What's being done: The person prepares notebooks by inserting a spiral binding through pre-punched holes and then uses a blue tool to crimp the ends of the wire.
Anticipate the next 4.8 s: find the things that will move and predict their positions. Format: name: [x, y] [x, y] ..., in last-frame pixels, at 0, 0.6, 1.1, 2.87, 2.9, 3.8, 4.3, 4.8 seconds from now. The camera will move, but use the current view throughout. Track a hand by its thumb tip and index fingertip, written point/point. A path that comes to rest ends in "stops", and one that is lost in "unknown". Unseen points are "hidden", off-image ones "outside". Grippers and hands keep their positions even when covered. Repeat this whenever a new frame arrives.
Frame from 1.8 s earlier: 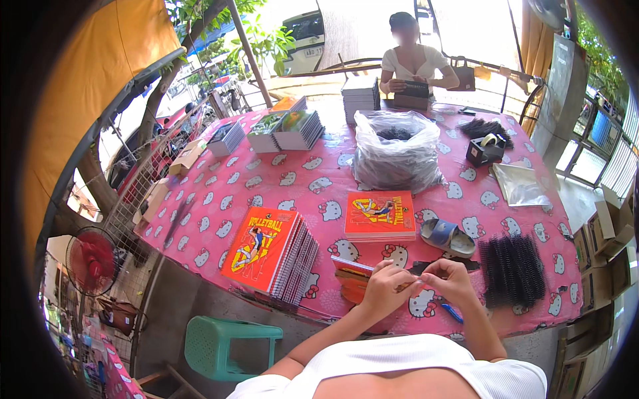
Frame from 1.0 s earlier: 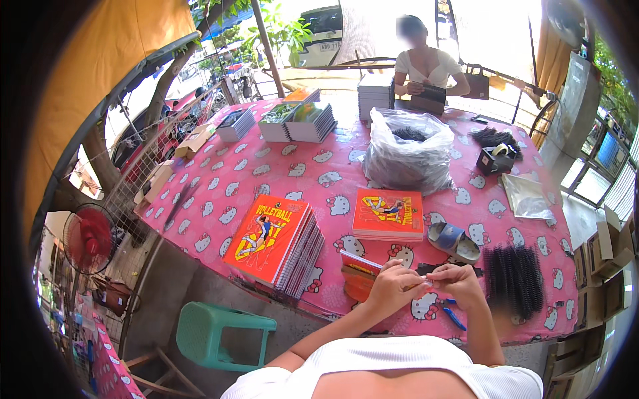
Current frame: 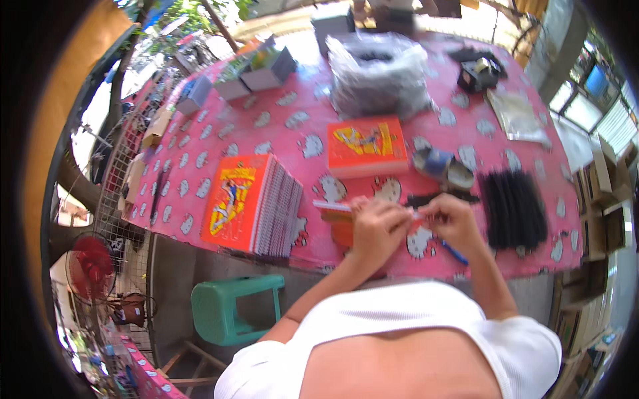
orange volleyball notebook: [344, 208] [370, 211] [362, 212] [381, 214] [380, 215] [355, 208] [379, 213] [380, 218]
blue and white slipper: [443, 168] [443, 168] [443, 168] [398, 160] [400, 157] [439, 173] [439, 173] [415, 177]
black spiral binding coil: [416, 211] [416, 214] [412, 217] [399, 208] [400, 209] [354, 204] [383, 207] [390, 214]
left hand: [410, 220]/[407, 217] [405, 221]/[404, 213] [401, 221]/[403, 211] [356, 211]/[341, 198] [355, 212]/[340, 198] [351, 209]/[332, 205] [357, 213]/[333, 198] [369, 219]/[358, 209]
right hand: [423, 223]/[422, 211] [424, 222]/[426, 204] [419, 224]/[422, 206] [398, 188]/[386, 168] [398, 184]/[387, 163] [350, 217]/[383, 149] [459, 165]/[467, 146] [423, 190]/[413, 167]

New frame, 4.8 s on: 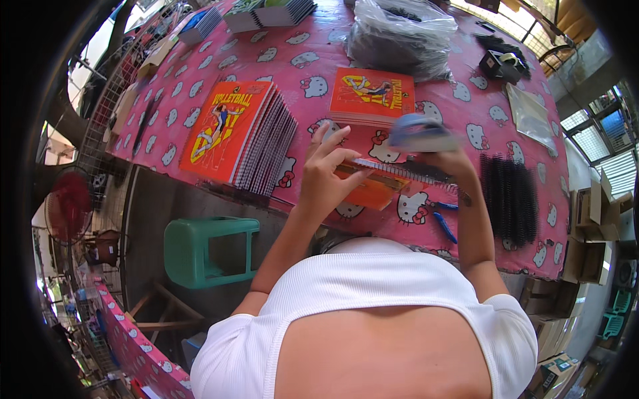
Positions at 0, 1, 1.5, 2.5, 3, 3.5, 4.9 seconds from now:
orange volleyball notebook: [377, 171] [377, 172] [366, 156] [345, 154] [305, 158] [225, 128] [219, 128]
orange volleyball notebook: [373, 93] [373, 93] [373, 93] [373, 93] [373, 93] [373, 93] [378, 153]
blue and white slipper: [423, 136] [385, 120] [446, 122] stops
blue-handled pliers: [440, 214] [440, 214] [440, 214] [391, 221] hidden hidden [504, 245]
black spiral binding coil: [389, 169] [378, 163] [379, 147] [381, 165] hidden hidden hidden
left hand: [365, 169]/[356, 155] [324, 161]/[318, 143] [339, 135]/[320, 123] [355, 190]/[360, 184] [367, 173]/[366, 158] [161, 165]/[179, 147] [336, 158]/[325, 138]
right hand: [427, 152]/[421, 127] [376, 145]/[363, 116] [449, 151]/[466, 130] [384, 212]/[378, 209] [374, 180]/[354, 145] [261, 98]/[264, 77] [399, 181]/[401, 168]

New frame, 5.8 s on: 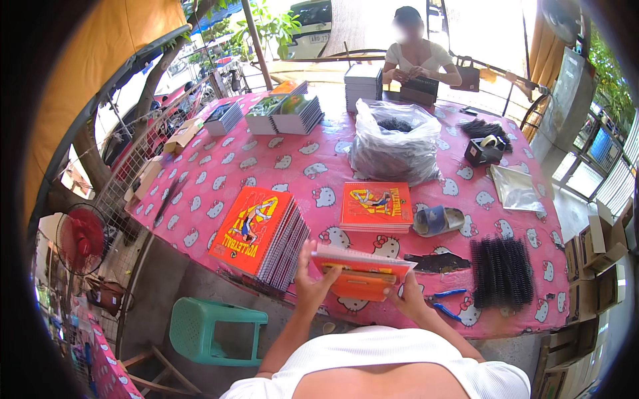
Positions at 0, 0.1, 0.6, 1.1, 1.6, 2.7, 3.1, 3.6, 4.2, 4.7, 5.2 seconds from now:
orange volleyball notebook: [361, 263] [360, 265] [368, 268] [382, 271] [348, 259] [348, 260] [348, 260] [346, 261] [356, 265] [362, 267] [382, 271]
blue and white slipper: [438, 220] [438, 220] [438, 220] [438, 220] [438, 220] [438, 220] [438, 220] [438, 220] [439, 220] [421, 245] [431, 236]
black spiral binding coil: hidden hidden hidden [481, 252] [423, 262] [408, 272] [406, 271] [401, 272] [417, 284] [414, 276] [418, 270]
left hand: [334, 263]/[310, 242] [324, 266]/[300, 248] [327, 245]/[330, 240] [373, 263]/[347, 237] [401, 278]/[398, 272] [393, 273]/[391, 275] [395, 273]/[393, 274] [393, 273]/[392, 273] [392, 280]/[390, 267] [391, 280]/[382, 272] [384, 270]/[372, 249]
right hand: [386, 290]/[400, 262] [391, 288]/[407, 260] [453, 250]/[461, 242] [476, 249]/[478, 243] [425, 262]/[424, 256] [411, 275]/[414, 266] [404, 278]/[410, 268] [405, 274]/[412, 267] [446, 237]/[451, 217] [421, 253]/[423, 241] [418, 259]/[412, 234]

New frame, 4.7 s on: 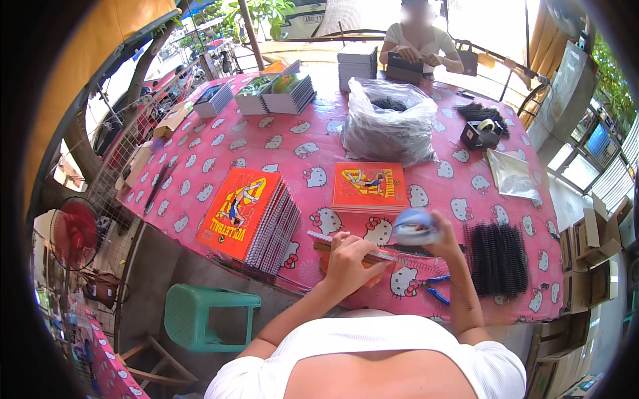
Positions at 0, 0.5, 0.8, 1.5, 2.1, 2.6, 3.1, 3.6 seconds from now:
orange volleyball notebook: [354, 250] [375, 256] [366, 251] [363, 248] [366, 250] [376, 246] [359, 248] [359, 248]
blue and white slipper: [416, 228] [427, 220] [399, 227] [342, 217] [419, 181] [435, 210] stops
black spiral binding coil: [409, 261] [413, 256] [392, 252] [364, 245] [368, 247] [378, 238] [359, 245] [359, 245]
left hand: [385, 264]/[376, 256] [377, 253]/[365, 232] [362, 254]/[349, 242] [315, 236]/[315, 226] [314, 229]/[315, 223] [344, 225]/[340, 217] [225, 221]/[206, 181] [414, 5]/[429, 5]
right hand: [416, 237]/[418, 224] [413, 243]/[407, 217] [389, 241]/[387, 214] [363, 230]/[357, 210] [425, 202]/[435, 192] [430, 291]/[442, 270] [465, 235]/[485, 216] [409, 15]/[392, 1]

